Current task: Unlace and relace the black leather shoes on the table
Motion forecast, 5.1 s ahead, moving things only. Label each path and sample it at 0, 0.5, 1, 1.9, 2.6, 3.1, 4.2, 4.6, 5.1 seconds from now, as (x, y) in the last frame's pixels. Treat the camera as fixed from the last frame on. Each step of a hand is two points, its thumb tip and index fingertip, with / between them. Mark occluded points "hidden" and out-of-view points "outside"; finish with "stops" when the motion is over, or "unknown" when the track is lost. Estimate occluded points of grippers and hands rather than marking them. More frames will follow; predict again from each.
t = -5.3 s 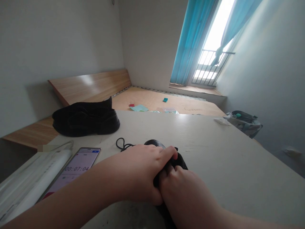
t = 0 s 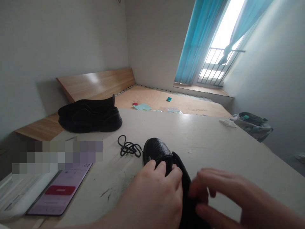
black shoelace: (129, 148) (129, 148) (139, 147) (150, 118) (155, 124) (162, 125) (159, 130) (164, 128) (164, 128)
left hand: (179, 202)/(178, 188) (167, 194)/(168, 202) (134, 143)/(136, 146) (143, 108)/(147, 105) unknown

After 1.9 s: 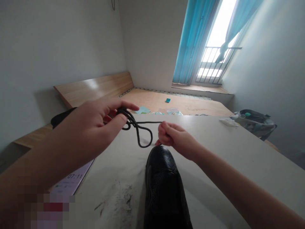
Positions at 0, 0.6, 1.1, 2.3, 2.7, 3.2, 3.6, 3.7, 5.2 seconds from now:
black shoelace: (137, 126) (150, 129) (157, 129) (152, 136) (159, 133) (158, 133) (161, 131) (163, 131) (159, 135)
right hand: (160, 120)/(164, 136) (190, 104)/(192, 111) (205, 108)/(201, 108) (193, 117)/(189, 118) (180, 134)/(181, 132) (170, 138)/(170, 133) (178, 154)/(181, 160) (183, 164)/(186, 169) (184, 176)/(183, 181)

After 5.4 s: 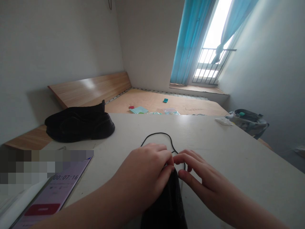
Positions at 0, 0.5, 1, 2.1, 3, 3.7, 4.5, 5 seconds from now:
black leather shoe: (164, 190) (160, 188) (159, 186) (160, 187) stops
black shoelace: (156, 134) (172, 157) (140, 158) (150, 165) (170, 163) (160, 164) (171, 165) (158, 127)
left hand: (170, 165)/(169, 173) (145, 125)/(154, 130) (135, 156)/(129, 170) (142, 170)/(141, 179) (155, 144)/(157, 150) (152, 136)/(152, 140) (159, 143)/(158, 148) unknown
right hand: (177, 170)/(174, 172) (174, 114)/(176, 131) (146, 173)/(157, 175) (155, 171)/(152, 174) (156, 142)/(160, 149) (150, 139)/(149, 146) unknown

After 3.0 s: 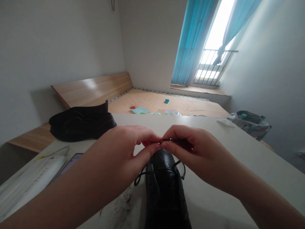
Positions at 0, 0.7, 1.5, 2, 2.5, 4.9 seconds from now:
black shoelace: (175, 164) (165, 164) (178, 166) (164, 128) (195, 182) (202, 153)
left hand: (160, 145)/(162, 150) (157, 137)/(157, 141) (166, 144)/(165, 149) unknown
right hand: (161, 142)/(165, 150) (155, 140)/(154, 146) unknown

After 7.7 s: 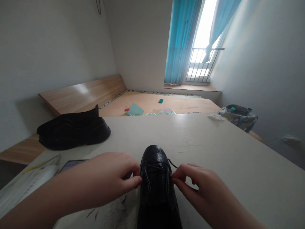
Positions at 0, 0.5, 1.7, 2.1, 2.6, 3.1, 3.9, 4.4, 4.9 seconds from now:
black shoelace: (157, 166) (156, 166) (157, 166) (155, 166) (154, 166) (158, 170) (158, 170) (165, 172) (164, 173)
left hand: (140, 178)/(131, 191) (131, 171)/(123, 180) (140, 174)/(138, 177) (147, 177)/(140, 187) (141, 185)/(142, 191) (146, 164)/(144, 170) (157, 146)/(159, 153) (157, 146)/(159, 148) (150, 168)/(160, 168)
right hand: (178, 178)/(176, 187) (178, 177)/(173, 179) (175, 192)/(164, 192) (172, 184)/(159, 180) (170, 178)/(159, 183) (169, 138)/(172, 140) (154, 150)/(160, 153) (183, 141)/(191, 175) (167, 161)/(186, 181)

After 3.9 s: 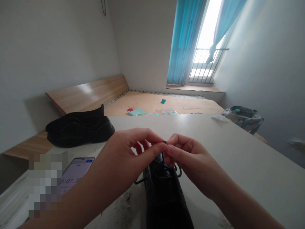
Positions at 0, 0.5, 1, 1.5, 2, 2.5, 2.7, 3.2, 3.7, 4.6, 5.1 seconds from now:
black shoelace: (166, 169) (174, 170) (171, 172) (159, 175) (165, 152) (166, 153) (161, 161) (162, 168) (166, 169) stops
left hand: (165, 145)/(166, 152) (165, 145)/(167, 147) (157, 167)/(166, 167) (157, 175)/(165, 162) (158, 158)/(158, 158) (158, 136)/(161, 147) (135, 113)/(139, 128) (129, 133)/(125, 146) unknown
right hand: (161, 149)/(167, 153) (192, 141)/(200, 174) (174, 160)/(193, 180) (163, 194)/(190, 223) (149, 117)/(161, 134) (170, 108)/(170, 116) (185, 98)/(181, 105) (189, 179)/(192, 188) (192, 187)/(194, 197) (179, 195)/(168, 185) (181, 191)/(173, 195)

